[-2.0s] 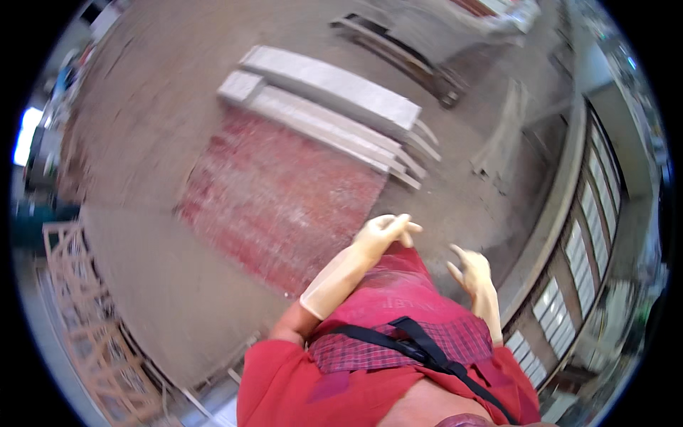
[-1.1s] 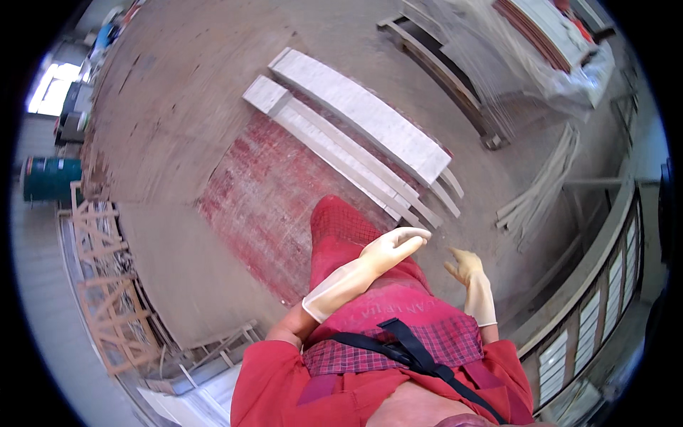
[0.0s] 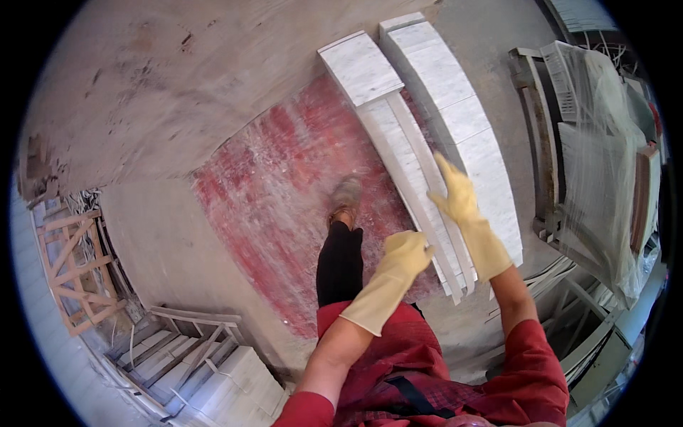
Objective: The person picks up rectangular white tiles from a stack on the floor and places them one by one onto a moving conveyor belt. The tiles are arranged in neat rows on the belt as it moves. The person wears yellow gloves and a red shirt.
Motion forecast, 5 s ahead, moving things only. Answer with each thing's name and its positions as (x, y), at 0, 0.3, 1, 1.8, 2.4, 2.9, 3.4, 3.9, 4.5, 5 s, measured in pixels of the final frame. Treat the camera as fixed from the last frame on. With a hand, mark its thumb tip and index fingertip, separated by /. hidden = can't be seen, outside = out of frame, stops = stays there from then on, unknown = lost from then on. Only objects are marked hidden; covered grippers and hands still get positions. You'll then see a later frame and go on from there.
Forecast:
stack of white marble tiles: (378, 89) (378, 89) (371, 97) (396, 185) (474, 341) (515, 379) (515, 416) outside outside outside
left hand: (435, 245)/(425, 242) (454, 230)/(445, 217) (447, 193)/(440, 174) (450, 216)/(443, 209) (460, 294)/(453, 283) (518, 361)/(530, 348) (526, 412)/(536, 391) outside/(474, 413) outside/(468, 412) outside
right hand: (432, 193)/(439, 153) (405, 109)/(400, 70) (392, 107)/(393, 71) (400, 205)/(410, 178) (473, 348)/(476, 327) (520, 391)/(519, 357) (514, 422)/(522, 394) outside/(485, 423) outside outside

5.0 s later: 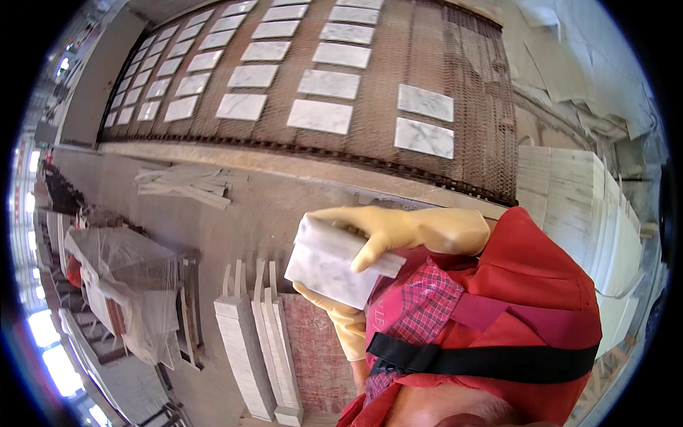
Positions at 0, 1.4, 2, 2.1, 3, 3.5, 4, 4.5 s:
stack of white marble tiles: (335, 264) (372, 204) (378, 197) (380, 197) (389, 179) (388, 143) (397, 165) (396, 177)
left hand: (299, 277)/(310, 239) (328, 208)/(357, 170) (336, 197)/(360, 166) (338, 197)/(362, 167) (349, 171)/(366, 154) (378, 135)/(377, 143) (367, 149)/(391, 153) (368, 159)/(380, 165)
right hand: (360, 273)/(311, 217) (427, 96)/(403, 63) (428, 72)/(406, 42) (428, 73)/(407, 43) (417, 56)/(413, 33) (407, 171)/(395, 121) (427, 61)/(421, 33) (430, 36)/(420, 14)

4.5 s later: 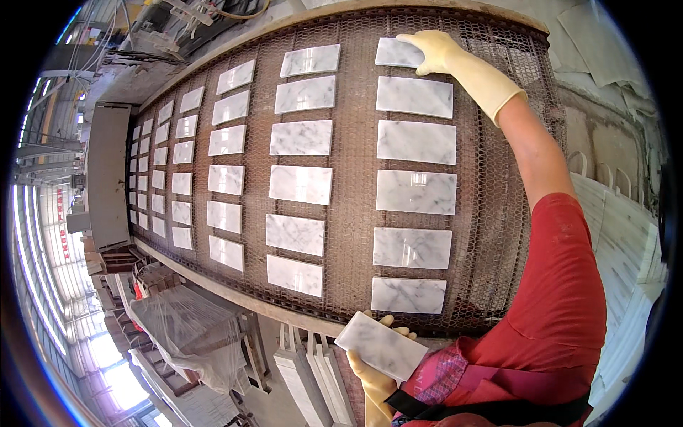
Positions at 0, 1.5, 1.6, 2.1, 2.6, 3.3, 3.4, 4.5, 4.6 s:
stack of white marble tiles: (381, 346) (390, 349) (390, 349) (382, 342) (381, 350) (408, 362) (457, 342) (511, 244) (508, 233)
white marble tile: (407, 53) (409, 55) (409, 53) (413, 78) hidden hidden hidden hidden hidden
left hand: (344, 350)/(372, 315) (350, 355)/(373, 316) (351, 355)/(373, 317) (352, 351)/(377, 310) (384, 367)/(364, 332) (406, 362)/(390, 344) (404, 365)/(393, 330) (382, 352)/(387, 330) (382, 353)/(387, 330)
right hand: (423, 72)/(399, 37) (434, 63)/(425, 46) (434, 61)/(425, 45) (414, 295)/(389, 255) (394, 383)/(376, 320) (410, 391)/(389, 342) (451, 370)/(441, 308) (511, 264)/(509, 216) (510, 252)/(505, 205)

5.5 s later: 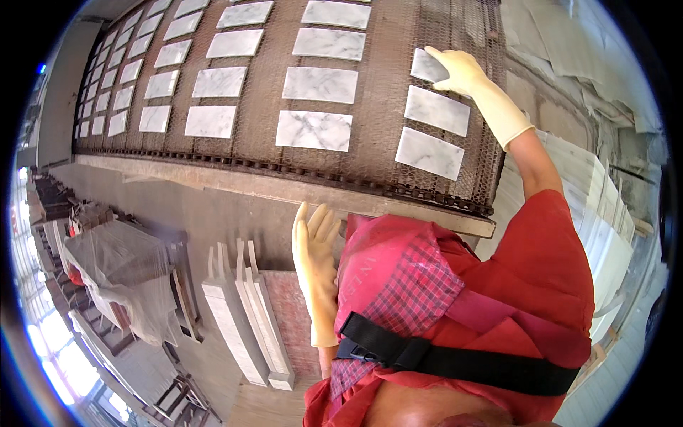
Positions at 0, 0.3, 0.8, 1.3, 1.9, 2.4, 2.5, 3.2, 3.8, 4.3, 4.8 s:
white marble tile: (314, 130) (314, 130) (305, 129) (302, 119) (304, 122) stops
left hand: (298, 222)/(305, 202) (302, 224)/(310, 204) (299, 236)/(303, 215) (306, 236)/(310, 217) (308, 231)/(312, 214) (310, 228)/(315, 211) (310, 229)/(315, 212) (309, 226)/(313, 210) (320, 223)/(333, 209) (303, 254)/(319, 255) (302, 311)/(300, 308)
right hand: (440, 84)/(429, 48) (397, 102)/(383, 69) (322, 146)/(307, 113) (315, 138)/(306, 101) (314, 144)/(305, 109) (330, 96)/(327, 68) (329, 97)/(325, 69) (429, 78)/(427, 56) (394, 157)/(384, 133) (336, 195)/(316, 179) (294, 281)/(268, 276)

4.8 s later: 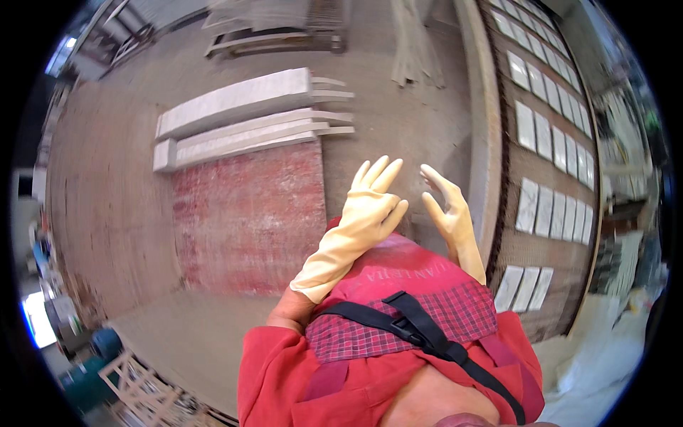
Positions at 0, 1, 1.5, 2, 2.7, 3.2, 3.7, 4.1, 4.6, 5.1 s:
stack of white marble tiles: hidden (144, 155) (144, 155) (144, 155) (144, 155) (148, 157) (151, 159) (157, 160) (229, 155) (247, 127)
left hand: (401, 208)/(397, 204) (304, 171)/(295, 185) (280, 107)/(271, 114) (225, 130)/(223, 129) (169, 137)/(171, 141) (158, 138)/(160, 138) (160, 138)/(160, 139) (167, 140)/(167, 141) (176, 137)/(177, 140) (209, 134)/(220, 136)
right hand: (425, 198)/(429, 170) (329, 139)/(314, 116) (285, 78)/(273, 67) (229, 110)/(217, 101) (159, 145)/(146, 136) (158, 146)/(145, 143) (160, 149)/(148, 153) (169, 156)/(160, 152) (228, 167)/(237, 158) (238, 128)/(258, 121)

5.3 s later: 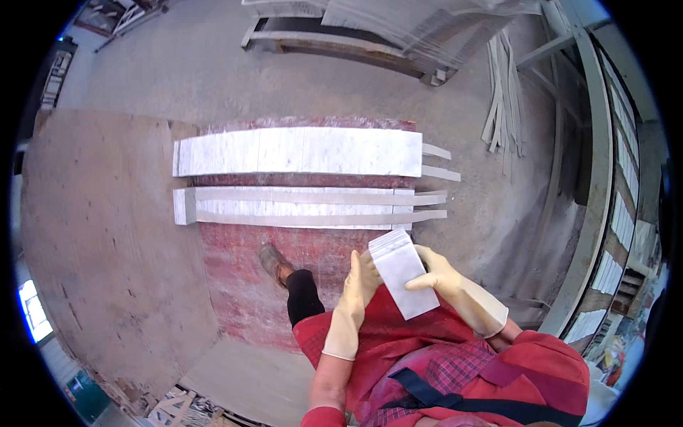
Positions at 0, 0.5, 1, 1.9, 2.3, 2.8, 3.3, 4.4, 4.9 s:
stack of white marble tiles: (403, 274) (443, 298) (457, 307) outside (453, 425) (526, 364) (576, 341) (567, 343) (570, 344)
left hand: (354, 251)/(379, 244) (422, 273)/(435, 244) (448, 295)/(444, 254) outside/(412, 410) (445, 414)/(455, 394) (522, 349)/(522, 330) (573, 327)/(574, 314) (573, 333)/(570, 320) (574, 336)/(572, 321)
right hand: (405, 288)/(401, 249) (462, 311)/(435, 266) (475, 323)/(444, 274) outside/(397, 418) outside/(461, 409) (520, 383)/(551, 338) (569, 355)/(589, 325) (572, 334)/(588, 323) (579, 332)/(594, 322)

